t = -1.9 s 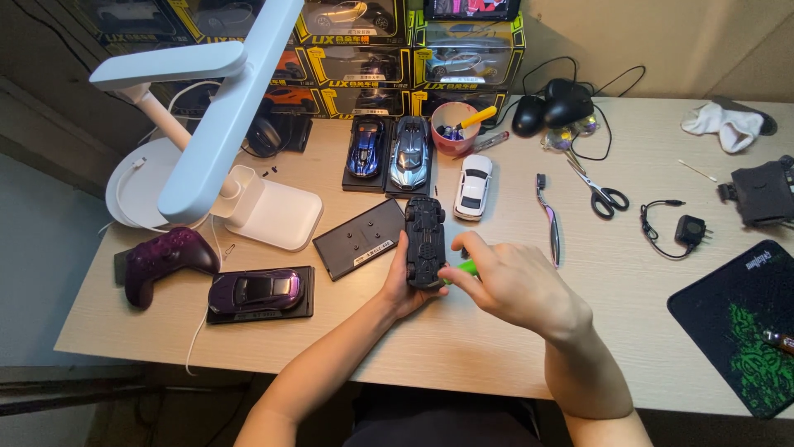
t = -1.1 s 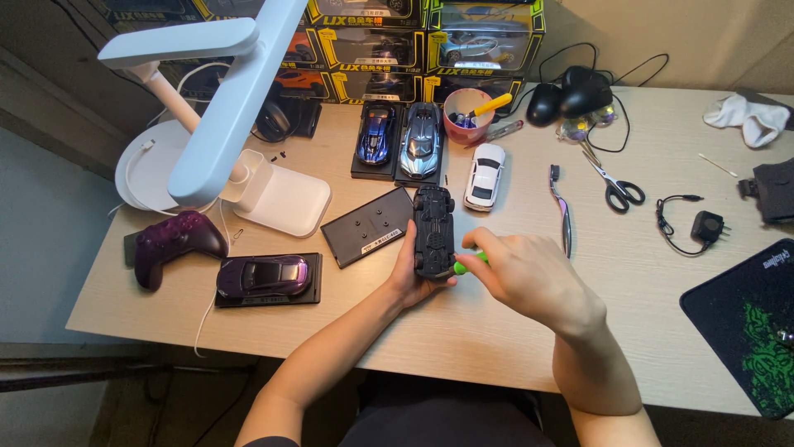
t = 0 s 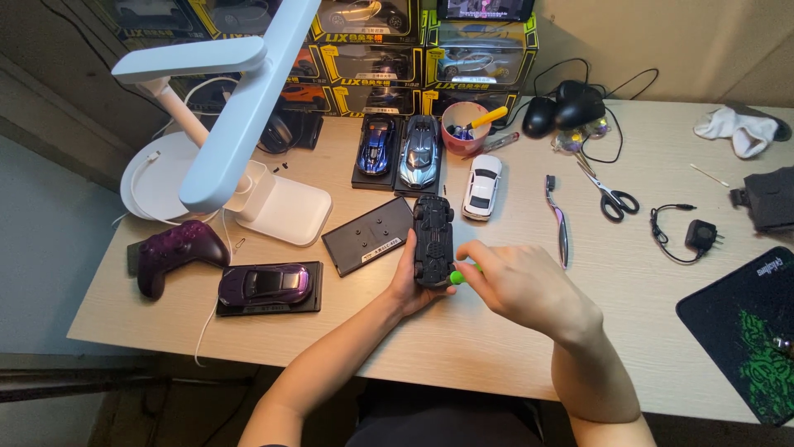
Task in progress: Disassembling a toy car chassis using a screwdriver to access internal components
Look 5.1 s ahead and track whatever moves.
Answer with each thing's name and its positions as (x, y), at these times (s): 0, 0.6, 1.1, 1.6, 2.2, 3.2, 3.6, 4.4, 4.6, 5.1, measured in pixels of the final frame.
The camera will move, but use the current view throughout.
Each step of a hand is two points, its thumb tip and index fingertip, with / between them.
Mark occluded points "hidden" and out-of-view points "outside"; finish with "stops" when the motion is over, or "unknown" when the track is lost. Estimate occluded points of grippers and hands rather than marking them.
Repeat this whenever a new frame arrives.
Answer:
green-handled screwdriver: (460, 276) (459, 278) (462, 280) (463, 278) (463, 276) (462, 278) (460, 275) (462, 275) (459, 273) (464, 255)
right hand: (466, 270)/(466, 259) (454, 288)/(456, 255) (462, 279)/(462, 264) (470, 270)/(476, 262) (476, 277)/(468, 254) (466, 280)/(467, 260) (471, 276)/(469, 259) (463, 284)/(466, 259) (467, 272)/(473, 262) (475, 254)/(474, 243)

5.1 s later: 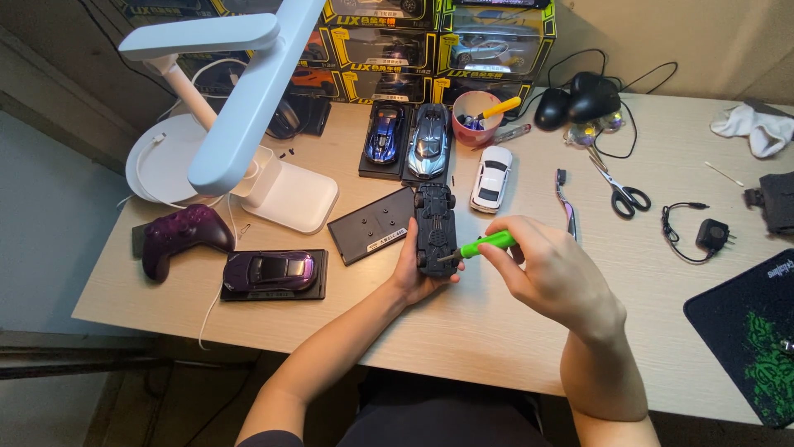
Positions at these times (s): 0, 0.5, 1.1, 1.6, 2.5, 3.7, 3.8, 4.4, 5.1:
black toy car: (435, 230) (433, 229) (434, 229) (425, 212) (475, 194) (453, 253) (452, 254) (441, 259) (441, 259)
green-handled screwdriver: (475, 248) (468, 256) (467, 255) (528, 232) hidden (533, 239) (534, 241) (532, 263) (516, 260)
black rectangular display base: (373, 226) (373, 226) (373, 226) (373, 226) (373, 226) (373, 226) (373, 226) (387, 218) (439, 222)
left hand: (410, 218)/(455, 244) (407, 217)/(452, 240) (407, 218)/(452, 240) (419, 208)/(439, 222) (490, 218)/(453, 189) (457, 277)/(427, 234) (465, 279)/(426, 231) (389, 248)/(378, 208) (404, 217)/(457, 212)
right hand: (487, 247)/(485, 236) (474, 251)/(473, 242) (474, 250)/(474, 241) (552, 201)/(549, 212) (459, 229)/(451, 223) (587, 191)/(582, 198) (587, 192)/(582, 199) (563, 196)/(558, 205) (440, 266)/(433, 264)

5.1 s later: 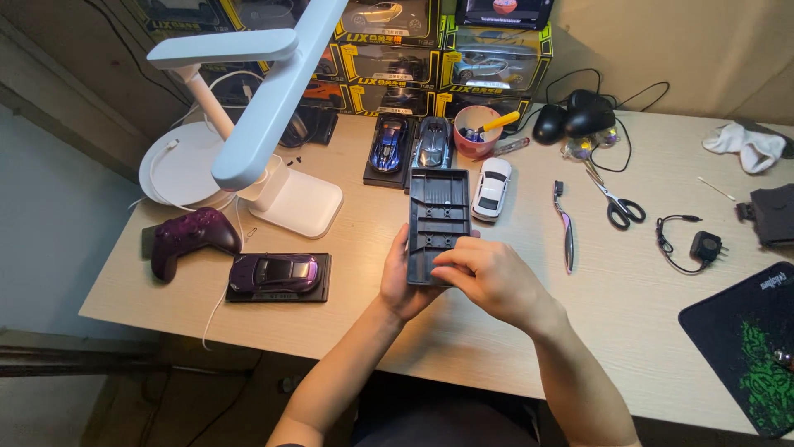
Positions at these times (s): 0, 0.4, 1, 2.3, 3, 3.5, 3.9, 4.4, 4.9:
black toy car: (440, 262) (440, 262) (440, 262) (451, 256) (452, 245) stops
green-handled screwdriver: (513, 263) (499, 257) (573, 243) (585, 233) (507, 220) (464, 229) stops
black rectangular display base: (439, 226) (431, 224) (371, 217) (376, 229) stops
left hand: (405, 221)/(457, 218) (389, 214)/(446, 216) (365, 219)/(362, 218) (459, 279)/(450, 240) (435, 221)/(474, 231) (427, 217)/(462, 229) (428, 218)/(461, 230) (427, 216)/(463, 229) (433, 218)/(466, 231)
right hand: (439, 267)/(432, 265) (466, 244)/(453, 237) (532, 229)/(528, 208) (590, 215)/(604, 184) (531, 219)/(534, 205) (469, 224)/(469, 216) (461, 222)/(461, 212) (468, 210)/(479, 213) (467, 219)/(457, 212)

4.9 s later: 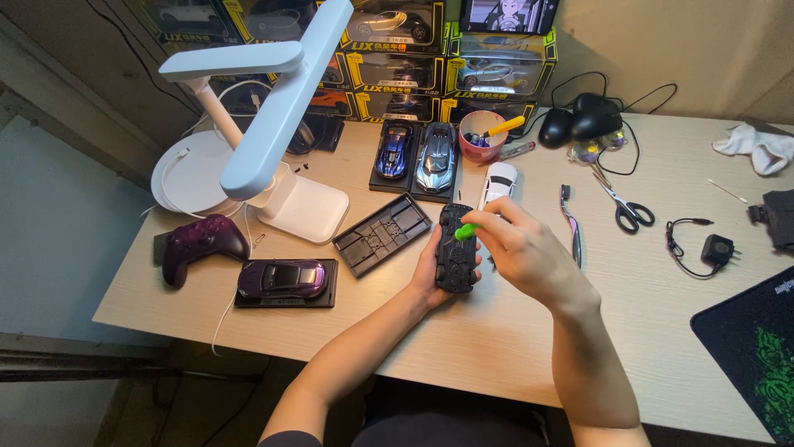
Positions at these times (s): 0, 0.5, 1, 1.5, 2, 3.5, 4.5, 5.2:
right hand: (474, 226)/(463, 218) (469, 221)/(477, 212) (479, 218)/(479, 214) (470, 221)/(477, 214) (477, 222)/(478, 217) (477, 219)/(484, 222) (481, 224)/(483, 223) (471, 226)/(481, 210)

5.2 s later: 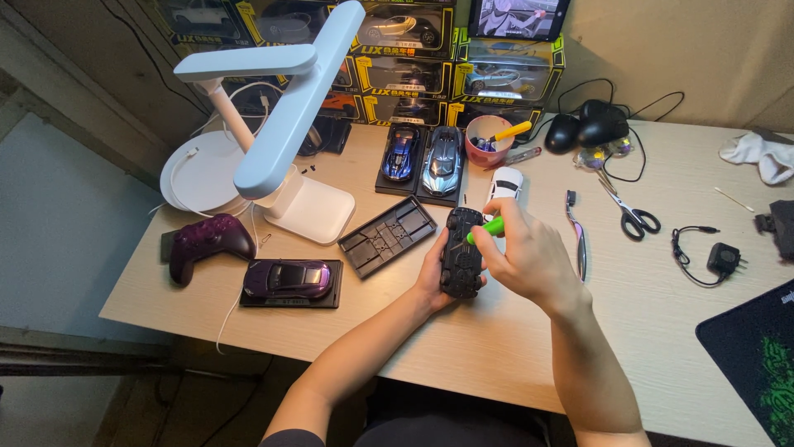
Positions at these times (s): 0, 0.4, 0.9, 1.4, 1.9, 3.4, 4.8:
green-handled screwdriver: (478, 235) (500, 223) (467, 245) (468, 244) (459, 248) (464, 245) (484, 233)
right hand: (478, 229)/(488, 214) (515, 196)/(515, 203) (457, 244)/(457, 241) (461, 243)/(461, 246) (458, 248)/(461, 248) (459, 246)/(469, 248) (484, 219)/(496, 222)

